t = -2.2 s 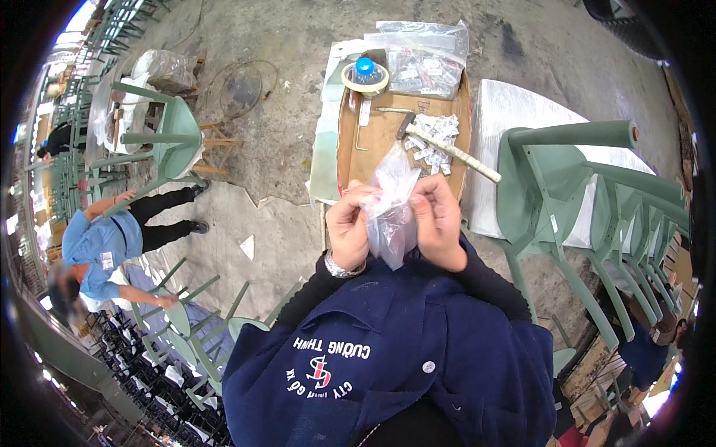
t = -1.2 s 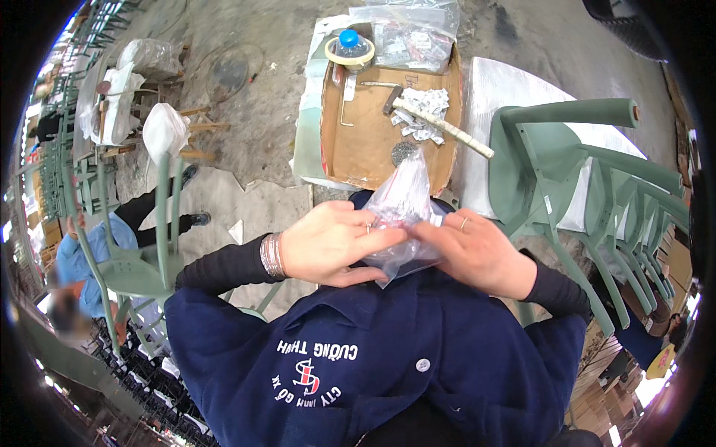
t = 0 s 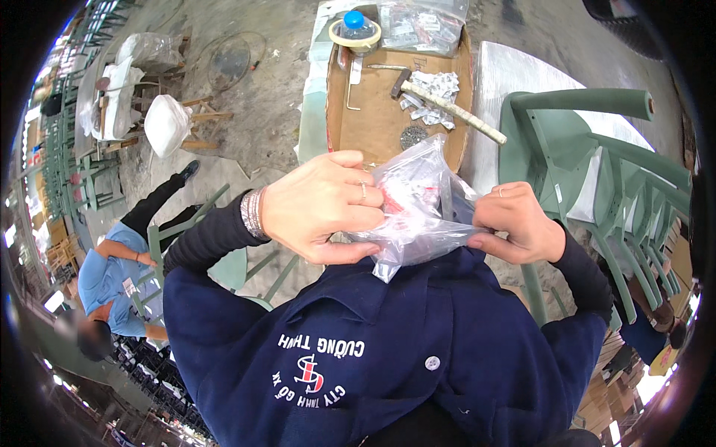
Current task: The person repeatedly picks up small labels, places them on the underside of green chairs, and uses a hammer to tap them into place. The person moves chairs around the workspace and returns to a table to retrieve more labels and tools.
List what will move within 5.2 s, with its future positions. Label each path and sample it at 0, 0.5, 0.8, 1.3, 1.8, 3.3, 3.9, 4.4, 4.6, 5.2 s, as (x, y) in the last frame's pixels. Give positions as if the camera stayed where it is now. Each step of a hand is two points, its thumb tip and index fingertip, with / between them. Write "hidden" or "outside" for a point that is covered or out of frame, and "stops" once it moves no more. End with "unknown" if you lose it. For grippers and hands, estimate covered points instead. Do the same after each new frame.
clear plastic bag: (416, 207) (367, 140) (349, 126) (349, 142) (523, 103) hidden hidden hidden hidden hidden
hammer with pale wrapped handle: (447, 106) (447, 106) (447, 106) (447, 106) (447, 106) (422, 170) (415, 156) (415, 156) (415, 156) (453, 184)
thin metal pick tool: (386, 67) (386, 67) (386, 67) (386, 67) (386, 67) (411, 58) hidden hidden hidden hidden
round tin of small nails: (414, 139) (414, 139) (414, 139) (414, 139) (414, 139) (414, 139) (424, 127) (427, 126) stops
bunch of small label packets: (416, 199) (370, 143) (352, 131) (367, 86) (367, 94) (373, 105) (373, 105) (373, 105) (368, 96) (382, 79)
left hand: (366, 246)/(364, 227) (338, 115)/(349, 115) (325, 123)/(321, 123) (306, 119)/(316, 104) (391, 142)/(387, 114) (402, 58)/(397, 61) (409, 55)/(407, 53) (344, 73)/(331, 74) (351, 123)/(342, 115) (386, 114)/(381, 95)
right hand: (464, 246)/(481, 229) (373, 163)/(391, 121) (365, 148)/(367, 128) (375, 122)/(372, 113) (536, 113)/(539, 101) (415, 177)/(417, 163) (422, 130)/(425, 119) (399, 114)/(408, 114) (397, 114)/(412, 103) (427, 170)/(428, 162)

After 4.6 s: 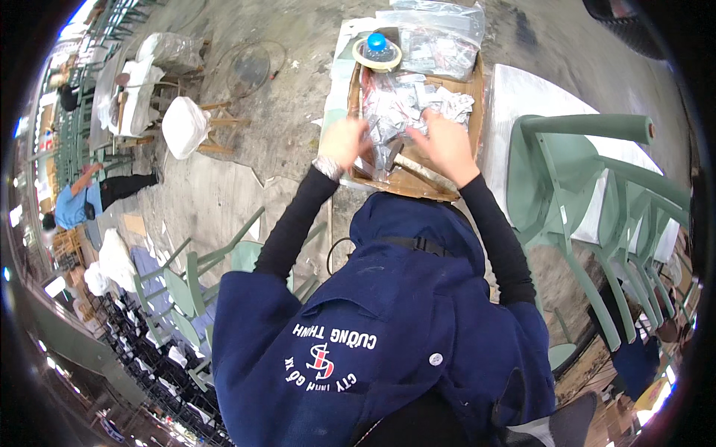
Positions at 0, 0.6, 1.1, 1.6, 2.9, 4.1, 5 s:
hammer with pale wrapped handle: (427, 174) (463, 203) (456, 190) (460, 196) stops
round tin of small nails: (444, 148) (445, 146) (454, 137) stops
bunch of small label packets: (387, 115) (400, 99) (409, 98) (402, 99) stops
small packet of silver labels: hidden hidden hidden (403, 137) hidden (409, 173) (390, 162)
left hand: (369, 140)/(361, 132) (403, 133)/(399, 115) (418, 115)/(407, 113) (409, 152)/(418, 147) (335, 138)/(336, 145) (391, 173)/(402, 175) (380, 159)/(373, 160)
right hand: (413, 134)/(428, 125) (439, 189)/(441, 181) (440, 169)/(447, 157) (417, 158)/(420, 142) (409, 149)/(420, 147) (401, 164)/(390, 157) (409, 164)/(409, 159)

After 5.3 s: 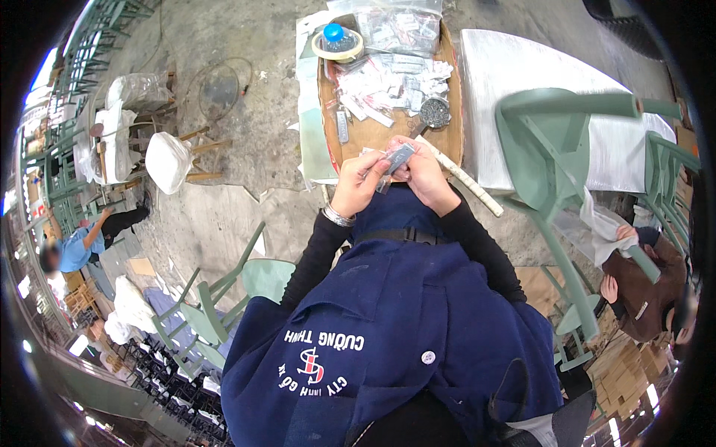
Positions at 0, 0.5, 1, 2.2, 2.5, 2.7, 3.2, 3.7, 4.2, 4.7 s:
small packet of silver labels: (398, 158) (390, 135) (372, 144) (369, 160) stops
small packet of silver labels: (379, 116) (379, 116) (379, 116) (377, 115) (364, 141) (382, 146) (390, 146) hidden hidden hidden
small packet of silver labels: (354, 107) (354, 107) (354, 107) (354, 107) (354, 107) (354, 107) (354, 107) (349, 107) (373, 137) (387, 147)
left hand: (385, 162)/(387, 163) (380, 148)/(389, 153) (368, 162)/(372, 173) (351, 158)/(349, 170) (362, 150)/(365, 159) (375, 160)/(372, 160) (384, 162)/(386, 164) (359, 163)/(349, 172) (371, 157)/(373, 165) (377, 164)/(381, 182)
right hand: (396, 145)/(389, 150) (392, 159)/(388, 152) (376, 175)/(382, 174) (383, 125)/(395, 123) (366, 164)/(376, 158) (377, 154)/(388, 152) (385, 151)/(378, 148) (354, 119)/(367, 115) (380, 122)/(380, 124) (394, 140)/(387, 143)

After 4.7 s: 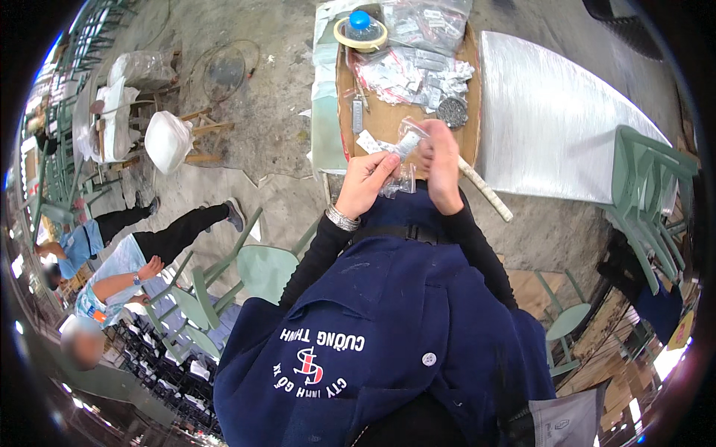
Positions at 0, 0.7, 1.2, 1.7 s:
small packet of silver labels: (407, 142) (378, 144) hidden hidden
small stack of silver labels: (357, 115) (357, 115) (358, 112) (367, 139)
left hand: (394, 158)/(396, 176) (368, 160)/(370, 170) (371, 177)/(368, 190) (368, 161)/(370, 174)
right hand: (413, 135)/(406, 138) (387, 130)/(391, 133) (360, 120)/(362, 102) (387, 128)/(394, 124)

